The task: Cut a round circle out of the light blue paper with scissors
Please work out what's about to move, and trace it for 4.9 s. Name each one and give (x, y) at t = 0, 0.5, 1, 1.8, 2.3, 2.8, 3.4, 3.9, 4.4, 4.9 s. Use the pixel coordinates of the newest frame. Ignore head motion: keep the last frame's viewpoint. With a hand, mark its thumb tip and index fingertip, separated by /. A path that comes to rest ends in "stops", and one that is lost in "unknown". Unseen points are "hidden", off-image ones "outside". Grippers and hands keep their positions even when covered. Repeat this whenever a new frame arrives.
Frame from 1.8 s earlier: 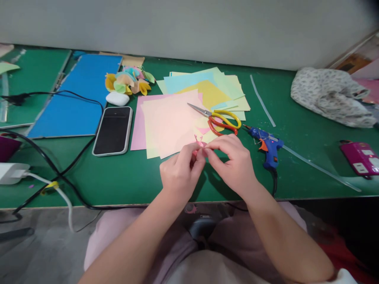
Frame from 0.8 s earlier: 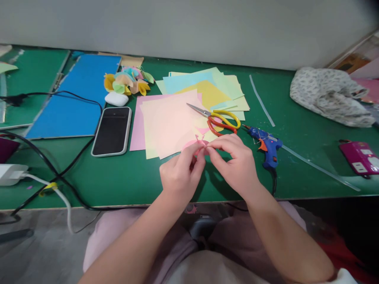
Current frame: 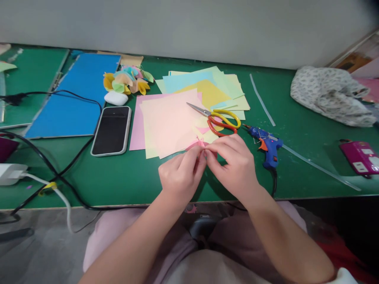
pink and peach folded paper flower: (198, 144) (199, 146) (201, 144) (207, 141) (207, 148) (208, 151) (208, 153) (206, 145) (202, 144) (198, 144)
left hand: (203, 150)/(202, 149) (201, 149)/(200, 149) (196, 149)/(198, 148) (177, 139)/(180, 156) (198, 145)/(202, 145) (199, 149)/(204, 150) (201, 151)/(207, 153) (196, 151)/(201, 150) stops
right hand: (209, 147)/(202, 155) (208, 147)/(203, 156) (210, 145)/(206, 155) (222, 140)/(219, 148) (218, 142)/(214, 150) (219, 142)/(215, 152) (218, 144)/(214, 154) (216, 142)/(210, 149) (209, 147)/(201, 152) (207, 148)/(199, 151)

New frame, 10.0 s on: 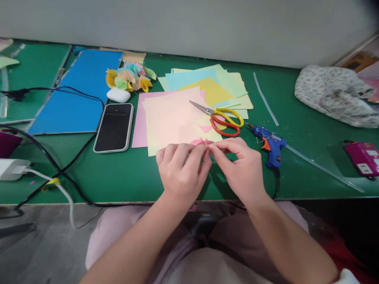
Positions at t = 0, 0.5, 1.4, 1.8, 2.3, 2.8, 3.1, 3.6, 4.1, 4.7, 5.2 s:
pink and peach folded paper flower: (202, 143) (203, 144) (202, 142) (203, 143) (205, 146) (205, 145) (207, 145) (208, 145) (209, 145) (215, 149) (215, 148)
right hand: (212, 146)/(207, 152) (211, 147)/(205, 156) (212, 146)/(207, 152) (211, 148)/(206, 155) (212, 145)/(209, 151) (215, 144)/(211, 148) (220, 145)/(214, 150) (218, 143)/(214, 149) (220, 141)/(217, 148) (221, 143)/(218, 153) (221, 145)/(218, 153)

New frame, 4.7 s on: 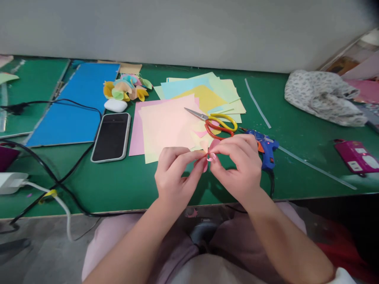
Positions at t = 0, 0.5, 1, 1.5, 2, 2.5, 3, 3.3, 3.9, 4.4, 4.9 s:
left hand: (200, 157)/(203, 156) (201, 157)/(205, 157) (196, 154)/(203, 153) (198, 154)/(201, 152) (204, 162)/(209, 148) (203, 160)/(207, 149) (202, 161)/(207, 155) (201, 160)/(206, 155) (198, 161)/(207, 154) (197, 160)/(206, 153) (196, 152)/(200, 152)
right hand: (214, 149)/(210, 159) (213, 150)/(211, 159) (218, 148)/(214, 152) (214, 149)/(214, 142) (218, 149)/(212, 133) (217, 149)/(209, 129) (218, 148)/(210, 133) (219, 149)/(211, 137) (217, 149)/(211, 139) (212, 148)/(204, 149) (214, 147)/(211, 151)

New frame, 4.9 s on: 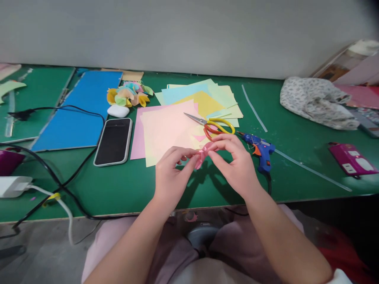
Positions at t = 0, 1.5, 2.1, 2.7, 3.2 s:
left hand: (195, 156)/(199, 156) (194, 157)/(188, 134) (195, 159)/(185, 135) (197, 160)/(190, 155) (193, 160)/(195, 167)

